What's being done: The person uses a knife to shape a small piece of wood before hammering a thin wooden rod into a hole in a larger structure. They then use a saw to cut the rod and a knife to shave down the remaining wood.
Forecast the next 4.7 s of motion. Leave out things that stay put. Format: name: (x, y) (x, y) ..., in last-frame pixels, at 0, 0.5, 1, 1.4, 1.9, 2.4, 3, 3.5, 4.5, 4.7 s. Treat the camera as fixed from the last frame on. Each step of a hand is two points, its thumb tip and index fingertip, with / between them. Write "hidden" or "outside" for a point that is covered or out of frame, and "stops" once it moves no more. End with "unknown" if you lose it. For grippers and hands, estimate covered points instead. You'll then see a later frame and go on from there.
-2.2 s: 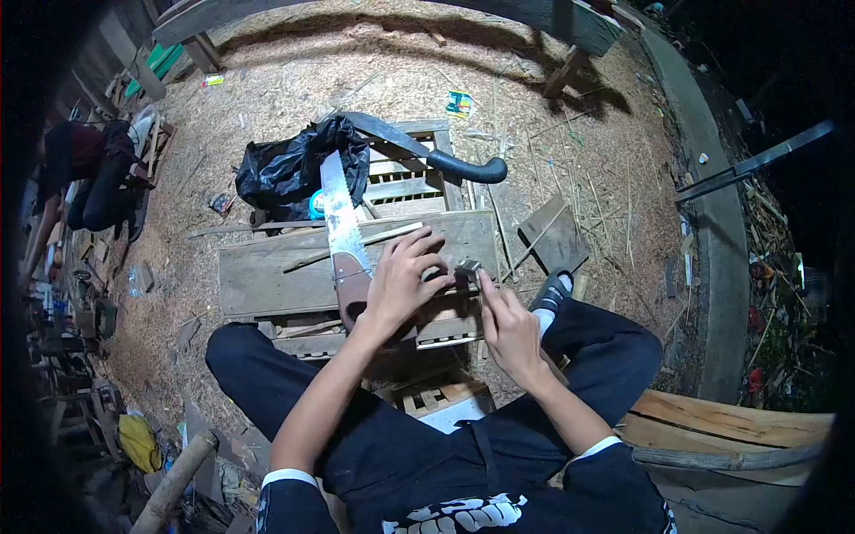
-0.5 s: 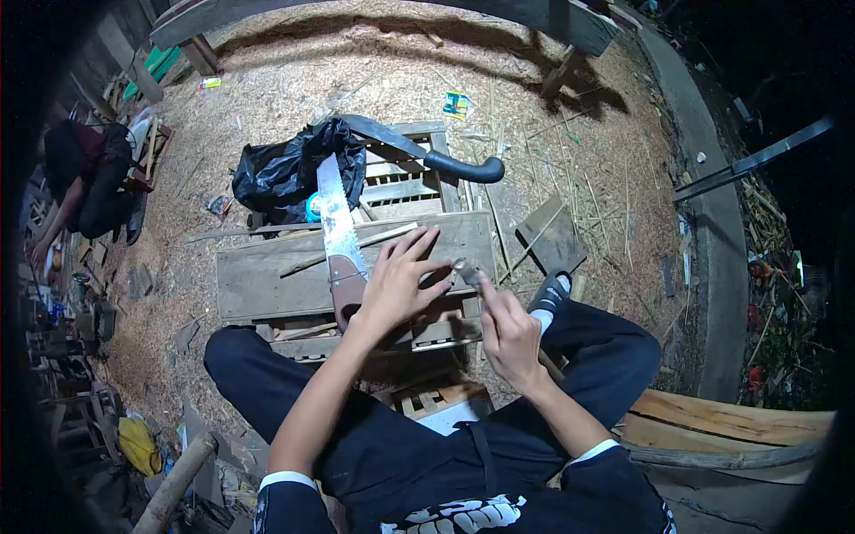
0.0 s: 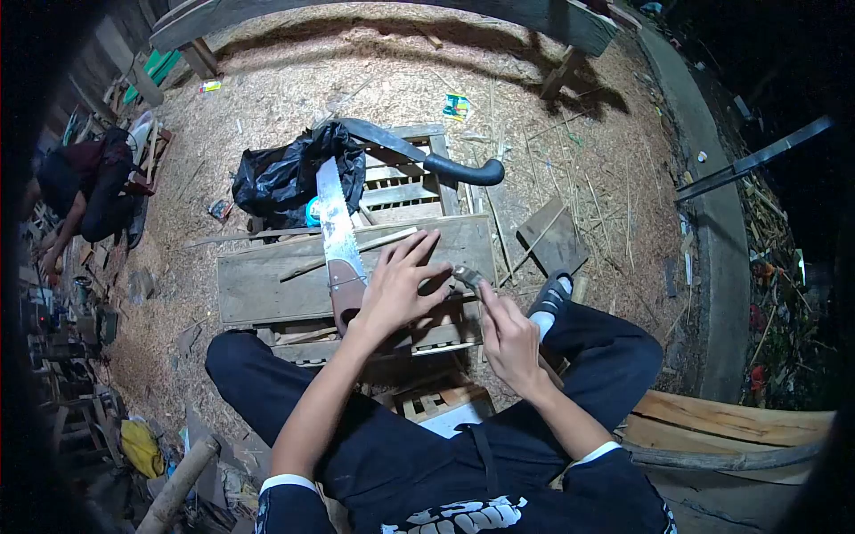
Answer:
small hammer with wooden handle: (470, 278) (466, 277) (466, 276) (477, 258) (485, 243) (483, 242) (470, 264) stops
right hand: (486, 311)/(483, 275) (484, 311)/(476, 274) (485, 306)/(481, 271) (492, 276)/(487, 258) (500, 262)/(493, 243) (499, 256)/(492, 239) (494, 263)/(484, 245) (494, 269)/(485, 254) (489, 275)/(488, 261) (488, 277)/(486, 271)

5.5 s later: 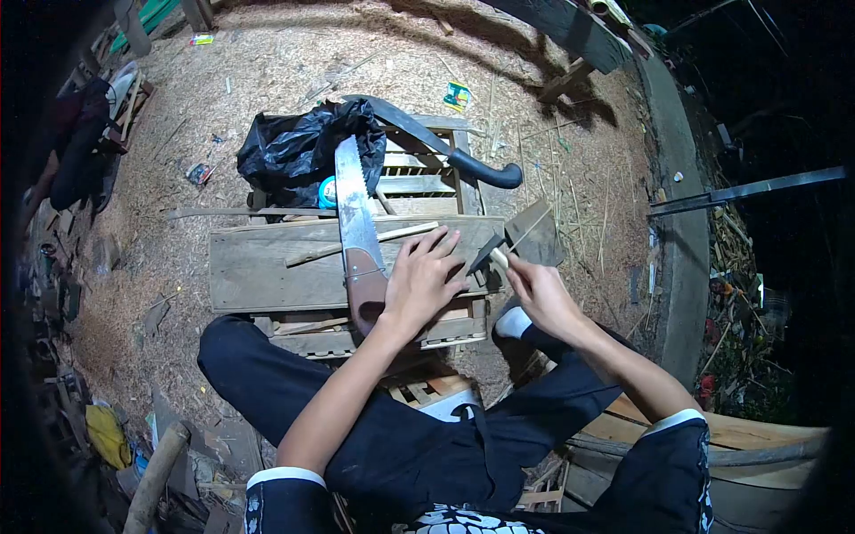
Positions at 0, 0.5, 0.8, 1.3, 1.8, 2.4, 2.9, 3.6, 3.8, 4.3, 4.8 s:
small hammer with wooden handle: (496, 255) (497, 262) (496, 261) (485, 260) (486, 261) (496, 256) (511, 249) (503, 257) (485, 270) stops
right hand: (510, 267)/(504, 257) (504, 278)/(511, 265) (510, 267)/(506, 259) (501, 269)/(495, 253) (505, 269)/(498, 253) (506, 270)/(503, 250) (512, 267)/(513, 242) (504, 280)/(504, 254) (501, 287)/(496, 266) stops

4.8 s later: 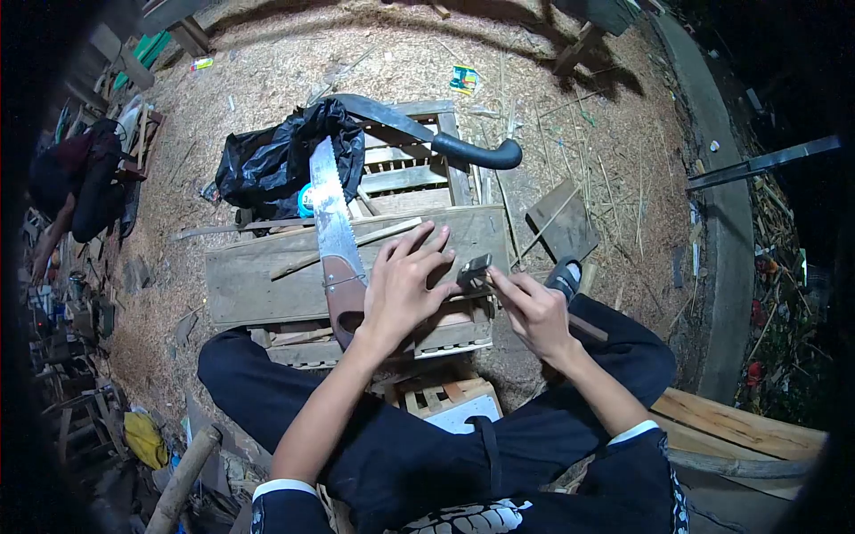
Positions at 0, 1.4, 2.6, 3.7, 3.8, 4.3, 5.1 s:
small hammer with wooden handle: (480, 271) (506, 267) (471, 326) (497, 301) (492, 298) (488, 275) (482, 269)
left hand: (455, 283)/(448, 252) (455, 286)/(450, 254) (429, 265)/(422, 235) (459, 288)/(458, 268) (456, 289)/(456, 269) (451, 282)/(445, 236) (450, 283)/(443, 239)
right hand: (504, 293)/(491, 265) (513, 291)/(515, 262) (490, 334)/(469, 309) (512, 314)/(505, 291) (507, 314)/(499, 287) (501, 298)/(495, 268) (501, 300)/(493, 262)

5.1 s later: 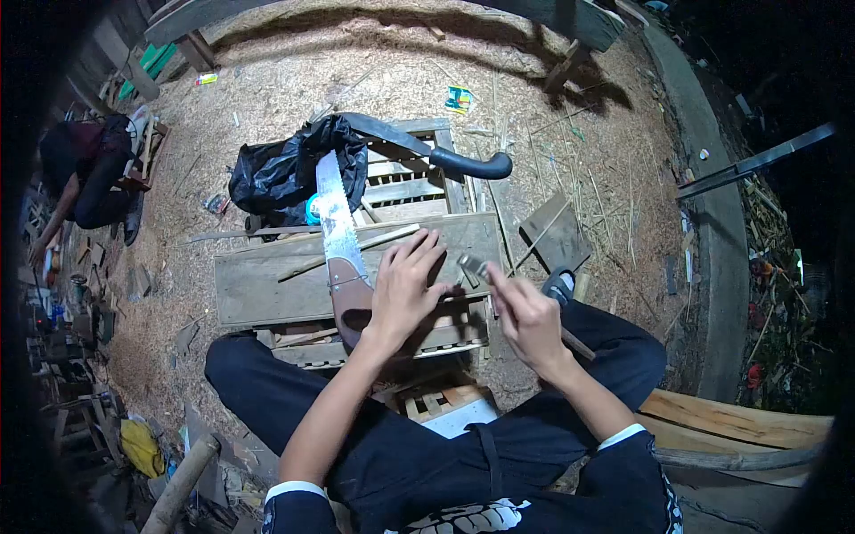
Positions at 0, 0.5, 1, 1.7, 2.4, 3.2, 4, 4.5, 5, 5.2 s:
small hammer with wooden handle: (477, 268) (466, 288) (476, 278) (515, 255) (510, 263) (487, 258) (486, 272) (479, 263) (507, 255) (503, 262)
left hand: (448, 285)/(441, 244) (433, 286)/(428, 249) (448, 291)/(440, 252) (454, 288)/(448, 279) (454, 286)/(458, 275) (449, 286)/(457, 270) (437, 296)/(433, 260) (437, 297)/(433, 261) (456, 294)/(455, 273) (452, 285)/(452, 270)
right hand: (495, 297)/(487, 261) (488, 309)/(478, 280) (491, 300)/(483, 269) (526, 274)/(526, 249) (522, 277)/(521, 253) (499, 275)/(499, 254) (500, 289)/(495, 262) (492, 285)/(492, 262) (520, 274)/(519, 253) (515, 281)/(516, 257)

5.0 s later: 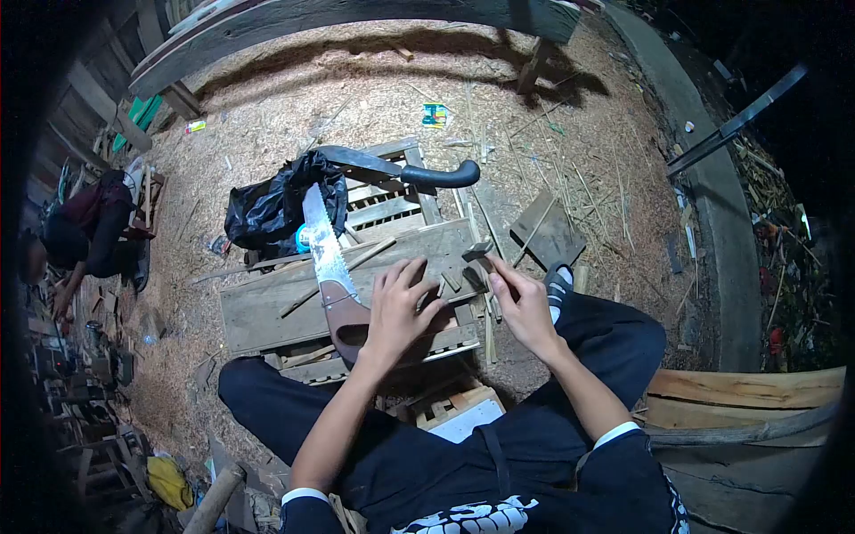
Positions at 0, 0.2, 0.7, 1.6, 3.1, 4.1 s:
small hammer with wooden handle: (481, 256) (478, 263) (481, 262) (466, 275) (484, 267) (446, 292)
left hand: (439, 300)/(436, 280) (435, 292)/(433, 277) (430, 309)/(426, 300) (424, 304)/(415, 273) (429, 307)/(416, 267) (428, 305)/(416, 266)
right hand: (495, 272)/(493, 253) (491, 279)/(490, 257) (495, 279)/(494, 257) (482, 294)/(477, 274) (482, 301)/(479, 279) (467, 315)/(455, 284)

